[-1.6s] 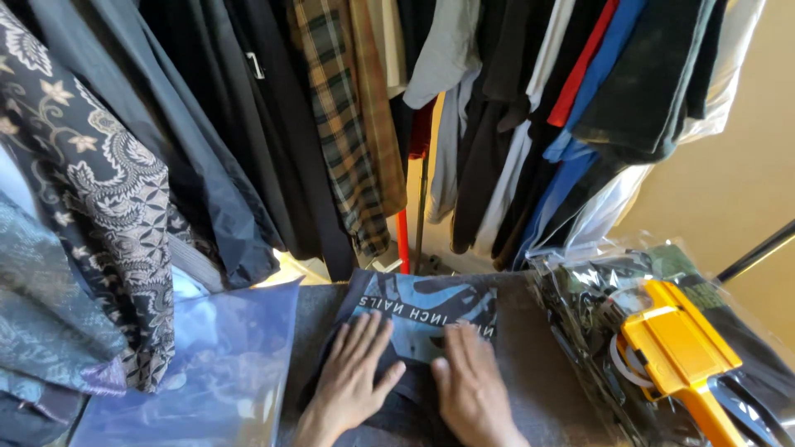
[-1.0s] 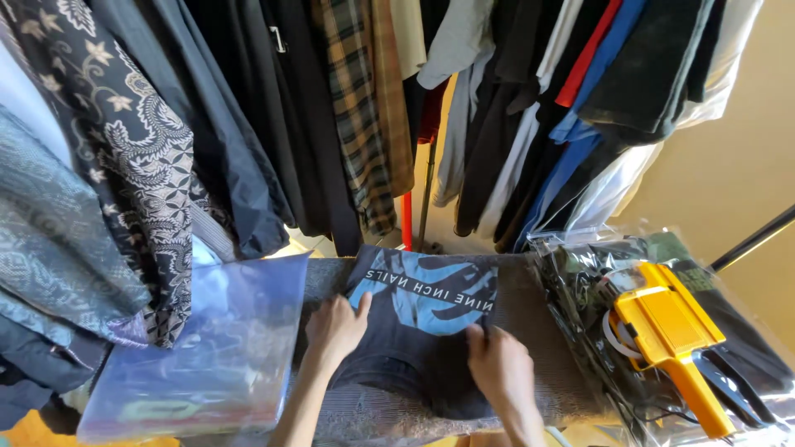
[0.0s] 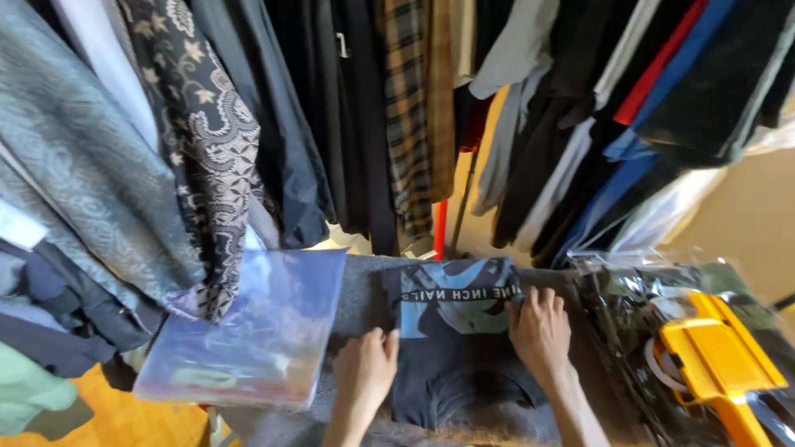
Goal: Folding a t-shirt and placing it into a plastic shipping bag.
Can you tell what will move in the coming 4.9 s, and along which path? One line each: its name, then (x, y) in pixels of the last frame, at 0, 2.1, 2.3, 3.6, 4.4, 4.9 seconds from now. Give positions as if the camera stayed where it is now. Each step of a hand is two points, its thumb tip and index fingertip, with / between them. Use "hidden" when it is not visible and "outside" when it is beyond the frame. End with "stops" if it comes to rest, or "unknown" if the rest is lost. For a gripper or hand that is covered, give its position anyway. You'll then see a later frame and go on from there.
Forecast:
black Nine Inch Nails t-shirt: (460, 338) (436, 332) stops
clear plastic bag: (252, 329) (271, 354) (319, 324) (333, 381) (303, 387) (285, 392)
right hand: (504, 305)/(520, 300) (328, 305)/(311, 284) (365, 276)/(358, 246) (367, 420)/(363, 416) (365, 427)/(359, 423) (363, 407)/(360, 392)

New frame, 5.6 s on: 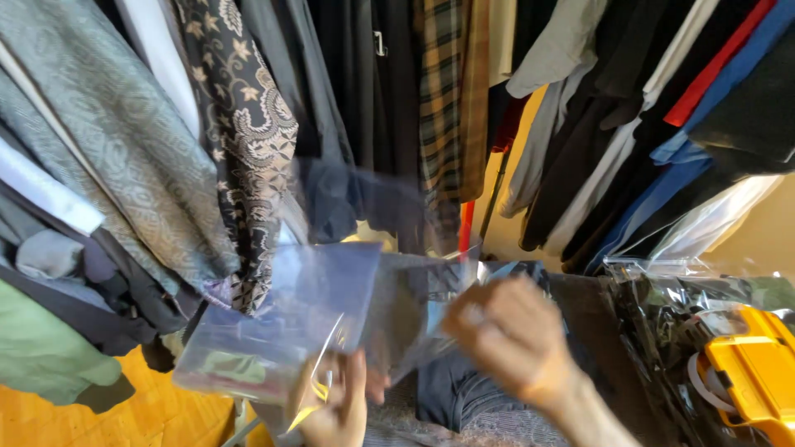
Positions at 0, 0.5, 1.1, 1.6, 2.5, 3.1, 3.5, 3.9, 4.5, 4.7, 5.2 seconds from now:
black Nine Inch Nails t-shirt: (460, 366) (460, 366) (460, 366) (460, 366) (460, 366) (460, 366) (503, 336) (513, 340) (491, 343) (499, 341) (491, 330)
clear plastic bag: (373, 292) (367, 341) (374, 320) (391, 325) (387, 314) (400, 325) (387, 322) (377, 321) (385, 316) (381, 324) (394, 324)
right hand: (453, 305)/(459, 312) (428, 348)/(424, 334) (394, 408)/(392, 390) (393, 423)/(424, 370) (443, 418)/(449, 387) (442, 414)/(441, 369) (548, 313)/(574, 320) (568, 308)/(579, 303) (519, 289)/(532, 279) (443, 332)/(460, 297) (499, 316)/(506, 304)

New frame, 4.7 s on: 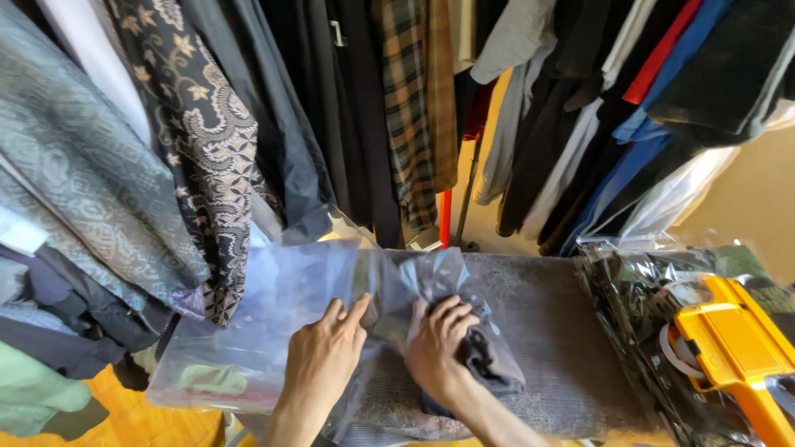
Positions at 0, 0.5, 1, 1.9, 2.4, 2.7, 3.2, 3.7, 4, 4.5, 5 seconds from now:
black Nine Inch Nails t-shirt: (472, 329) (465, 317) (465, 363) (467, 293) (519, 316) (534, 309) (488, 306) (486, 345) (477, 352) (485, 343) (481, 350)
clear plastic bag: (354, 323) (367, 321) (392, 305) (486, 270) (543, 280) (537, 291) (505, 325) (504, 345) (488, 346) (484, 343) (485, 351)
left hand: (358, 325)/(362, 292) (356, 325)/(358, 295) (394, 294)/(394, 284) (547, 408)/(549, 376) (482, 353)/(472, 336) (489, 377)/(476, 383) (441, 369)/(430, 364) (400, 295)/(399, 310) (416, 273)/(410, 279) (425, 281)/(409, 281) (430, 283)/(410, 289)
right hand: (421, 323)/(435, 285) (474, 301)/(481, 288) (502, 405)/(504, 372) (490, 391)/(487, 387) (542, 320)/(545, 300) (540, 309)/(541, 294) (504, 307)/(505, 294) (494, 338)/(476, 309) (490, 351)/(464, 330) (507, 316)/(512, 292) (485, 367)/(497, 296)

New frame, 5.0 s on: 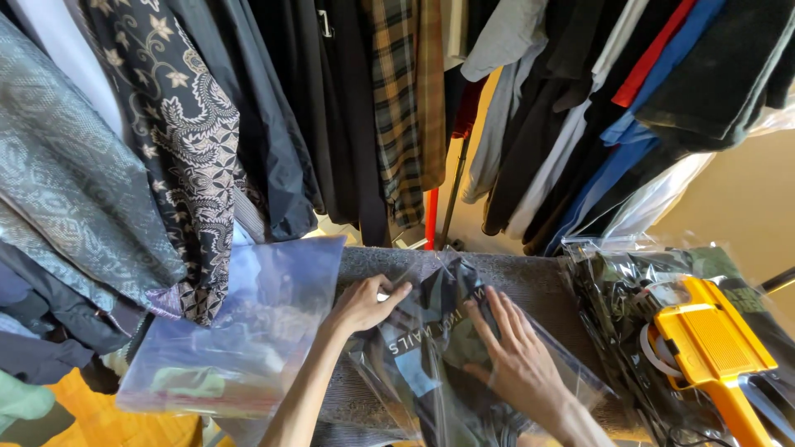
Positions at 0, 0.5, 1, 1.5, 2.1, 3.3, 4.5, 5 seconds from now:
black Nine Inch Nails t-shirt: (457, 354) (436, 363) (436, 363) (414, 375) (425, 372) (428, 346) (390, 340) (426, 304)
clear plastic bag: (462, 354) (443, 363) (446, 366) (427, 378) (435, 372) (434, 348) (402, 346) (431, 321)
left hand: (408, 288)/(389, 293) (416, 292)/(387, 306) (418, 297)/(389, 303) (405, 287)/(397, 284) (412, 264)/(404, 269) (390, 262)/(367, 276) (529, 351)/(526, 348) (477, 389)/(469, 327)
right hand: (462, 370)/(472, 300) (468, 366)/(462, 313) (431, 363)/(447, 305) (414, 413)/(410, 338) (406, 358)/(421, 300) (402, 317)/(416, 267) (370, 381)/(369, 319) (408, 292)/(427, 261)

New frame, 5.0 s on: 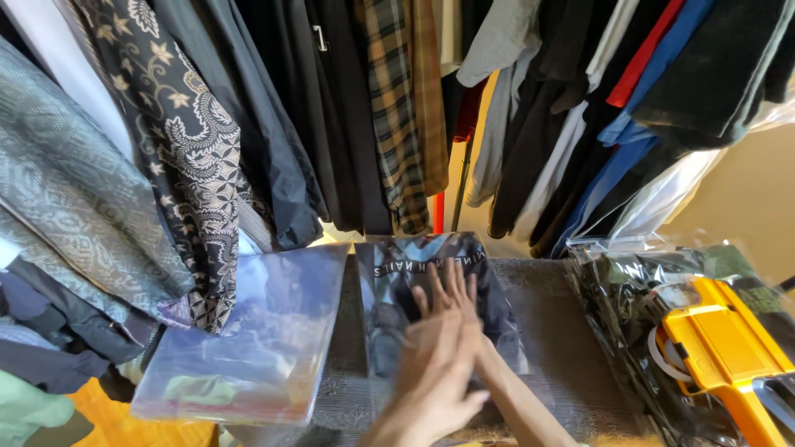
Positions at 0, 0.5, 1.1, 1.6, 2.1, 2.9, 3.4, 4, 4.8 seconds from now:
yellow price label gun: (722, 340) (722, 340) (722, 340) (722, 340) (722, 340) (716, 329) (535, 271) (471, 284) (467, 287)
left hand: (482, 387)/(472, 325) (387, 379)/(374, 363) (376, 376)/(371, 358) (398, 404)/(403, 353) (439, 347)/(423, 306) (456, 388)/(433, 334) (461, 408)/(434, 333) (461, 404)/(434, 334) (455, 403)/(428, 337)
right hand: (414, 292)/(433, 262) (429, 297)/(448, 261) (403, 301)/(407, 271) (462, 345)/(489, 306) (469, 438)/(478, 386) (729, 377)/(774, 369) (572, 317)/(565, 335) (497, 317)/(509, 332) (499, 320)/(505, 335)

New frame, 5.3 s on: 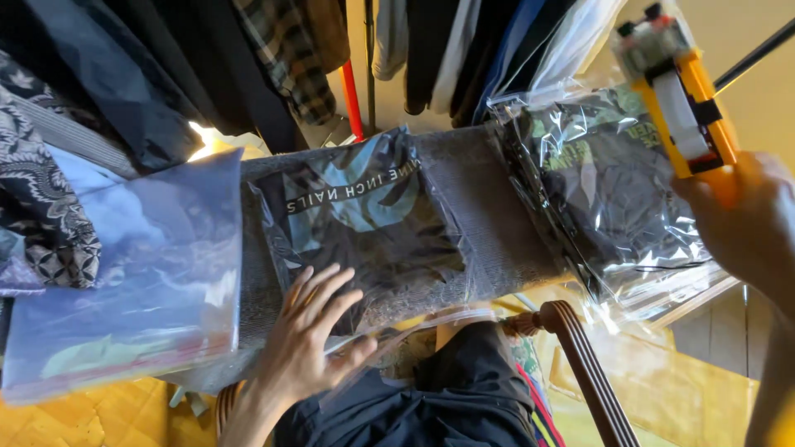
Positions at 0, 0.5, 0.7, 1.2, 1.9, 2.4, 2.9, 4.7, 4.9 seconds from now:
black Nine Inch Nails t-shirt: (360, 223) (360, 223) (360, 223) (360, 223) (360, 223) (353, 220) (355, 219) (190, 303) hidden
clear plastic bag: (366, 241) (366, 241) (366, 241) (366, 241) (357, 237) (353, 224) (355, 221) (190, 313) hidden
yellow price label gun: (681, 109) (673, 166) stops
left hand: (374, 344)/(355, 292) (339, 370)/(332, 338) (332, 359)/(328, 344) (313, 361)/(312, 338) (283, 330)/(290, 324) (279, 288)/(278, 308) (295, 280)/(275, 271) (143, 253)/(98, 220) unknown
right hand: (655, 196)/(668, 201) (661, 226)/(710, 215) (611, 242)/(637, 209) (490, 311)/(461, 285) (469, 308)/(460, 294) (452, 247)/(455, 260) (433, 242)/(454, 255) (634, 194)/(692, 184) (639, 190)/(694, 184)

